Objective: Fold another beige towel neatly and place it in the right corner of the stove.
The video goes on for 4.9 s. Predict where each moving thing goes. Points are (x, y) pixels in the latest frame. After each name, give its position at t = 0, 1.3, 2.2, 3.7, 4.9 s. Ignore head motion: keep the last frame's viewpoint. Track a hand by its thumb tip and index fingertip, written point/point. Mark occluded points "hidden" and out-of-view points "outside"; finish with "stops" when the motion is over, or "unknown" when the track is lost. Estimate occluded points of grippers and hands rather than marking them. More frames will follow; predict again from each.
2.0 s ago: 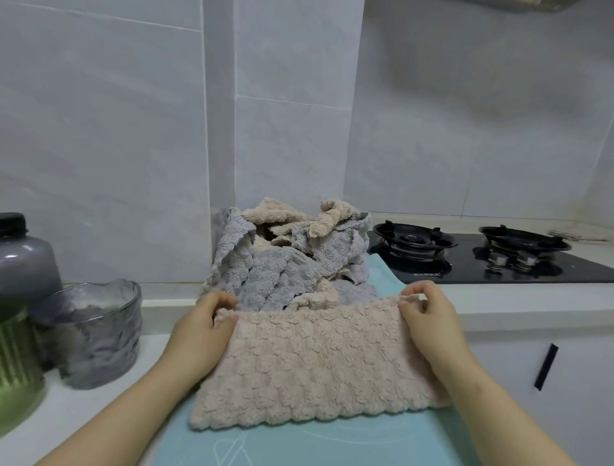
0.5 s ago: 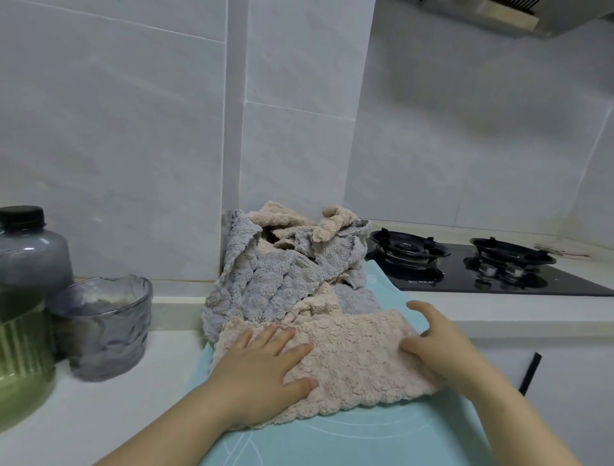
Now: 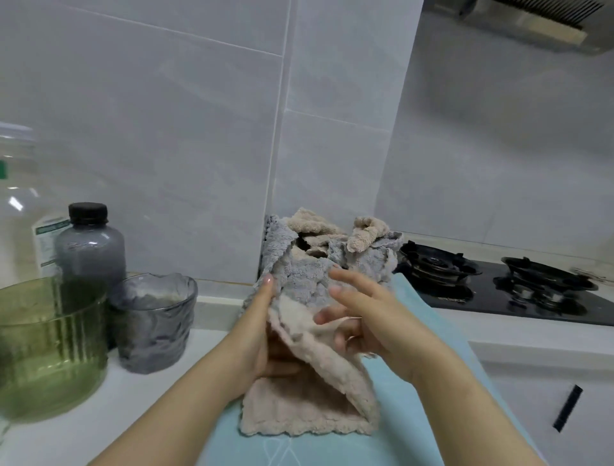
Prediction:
beige textured towel: (312, 375) (312, 386) (317, 374) (491, 325) outside
left hand: (282, 276)/(311, 297) (309, 366)/(306, 342) (296, 366)/(253, 326) (430, 322)/(436, 300) outside
right hand: (324, 292)/(322, 275) (313, 364)/(317, 334) (318, 370)/(339, 365) (500, 350)/(484, 351) outside

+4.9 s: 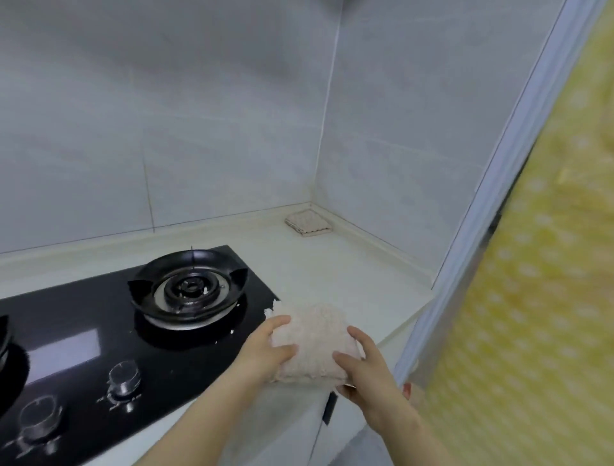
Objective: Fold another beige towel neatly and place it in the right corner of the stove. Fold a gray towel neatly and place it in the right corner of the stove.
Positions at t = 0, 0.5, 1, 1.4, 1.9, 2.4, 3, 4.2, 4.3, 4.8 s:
beige textured towel: (312, 343) (305, 256) (292, 232) (277, 222) (274, 220) (292, 210) hidden hidden hidden hidden
left hand: (295, 344)/(293, 317) (290, 268)/(289, 250) (274, 252)/(273, 238) (260, 243)/(256, 231) (257, 237)/(247, 230) (240, 238)/(236, 233) unknown
right hand: (336, 353)/(344, 327) (321, 269)/(320, 260) (299, 249)/(298, 242) (282, 235)/(281, 229) (279, 236)/(277, 230) (256, 233)/(252, 230) outside unknown

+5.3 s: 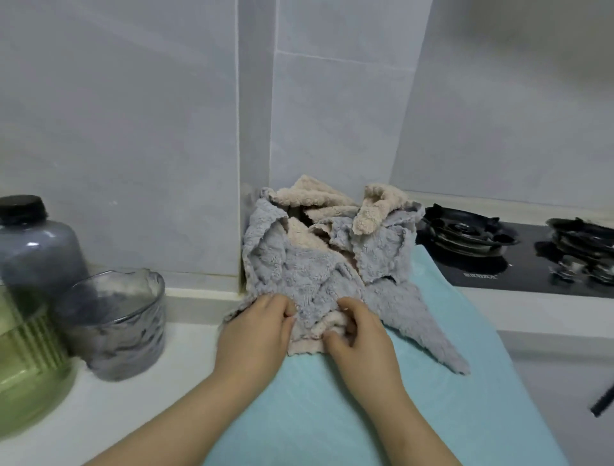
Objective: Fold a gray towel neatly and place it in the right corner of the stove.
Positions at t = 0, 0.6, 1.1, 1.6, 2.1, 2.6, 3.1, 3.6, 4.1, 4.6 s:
gray textured towel: (302, 283) (297, 292) (296, 328) (318, 346) (308, 356) (297, 365) (288, 387) (308, 397) (294, 388) (315, 370)
left hand: (293, 308)/(291, 306) (272, 307)/(271, 319) (265, 302)/(237, 266) (265, 304)/(250, 292) (273, 302)/(287, 290) (269, 290)/(304, 291) (265, 305)/(278, 272) (280, 330)/(286, 285) (264, 284)/(260, 273) (237, 293)/(249, 290)
right hand: (328, 331)/(331, 296) (329, 330)/(343, 290) (333, 329)/(340, 277) (394, 295)/(395, 330) (347, 308)/(353, 346) (315, 379)/(318, 316) (288, 358)/(293, 376) (353, 314)/(341, 304) (325, 366)/(336, 335) (404, 316)/(408, 299)

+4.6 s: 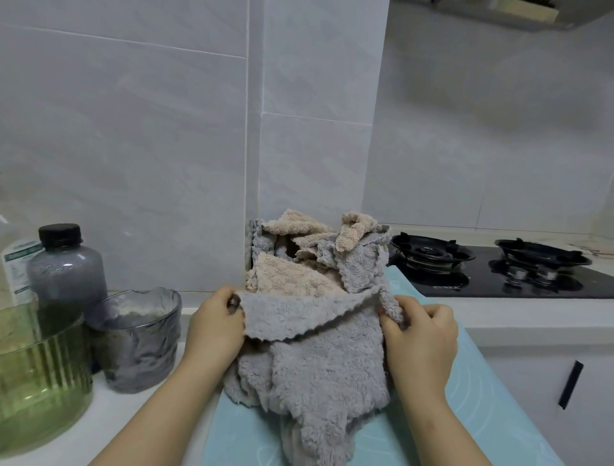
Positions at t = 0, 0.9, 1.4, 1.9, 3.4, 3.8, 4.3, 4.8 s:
gray textured towel: (317, 365) (341, 344) (342, 349) (353, 362) (352, 383) (347, 422) (357, 426) outside
left hand: (243, 304)/(253, 300) (271, 298)/(268, 293) (267, 286)/(259, 260) (314, 385)/(304, 347) (251, 424)/(255, 420) outside outside (254, 397)/(250, 406)
right hand: (386, 310)/(388, 296) (393, 294)/(392, 280) (419, 331)/(415, 314) (450, 376)/(445, 354) (467, 422)/(462, 413) outside outside (509, 457)/outside

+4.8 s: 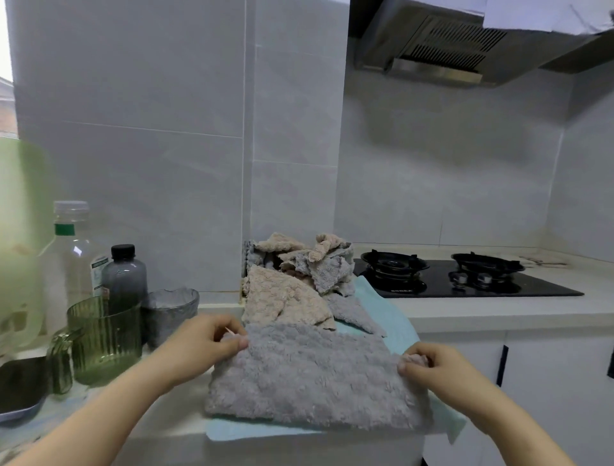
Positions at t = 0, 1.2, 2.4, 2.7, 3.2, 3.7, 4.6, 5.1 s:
gray textured towel: (317, 377) (309, 352) (309, 350) (305, 348) (315, 347) (277, 342) (274, 350) (274, 348)
left hand: (250, 339)/(247, 343) (263, 302)/(260, 305) (252, 314)/(245, 310) (247, 311)/(251, 296) (303, 355)/(309, 333) (245, 295)/(251, 299) (271, 342)/(272, 319) (266, 344)/(266, 323)
right hand: (396, 368)/(404, 378) (369, 326)/(370, 325) (366, 307)/(367, 310) (358, 315)/(369, 296) (362, 345)/(378, 349) (281, 297)/(292, 298) (281, 332)/(281, 314) (286, 334)/(302, 336)

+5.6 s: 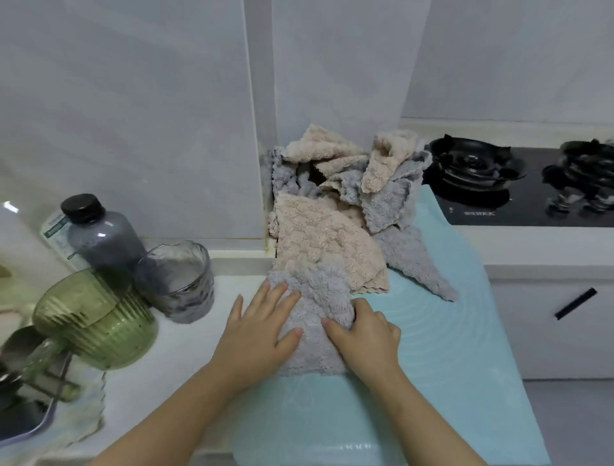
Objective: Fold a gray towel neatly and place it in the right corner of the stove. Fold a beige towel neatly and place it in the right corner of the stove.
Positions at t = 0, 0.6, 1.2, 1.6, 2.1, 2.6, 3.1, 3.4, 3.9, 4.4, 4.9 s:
gray textured towel: (309, 320) (396, 275) outside outside outside outside outside outside outside hidden hidden
left hand: (298, 327)/(298, 284) (367, 253)/(328, 242) outside outside outside outside outside outside outside outside outside
right hand: (324, 308)/(343, 310) (415, 275)/(399, 266) outside outside outside outside outside outside outside outside outside

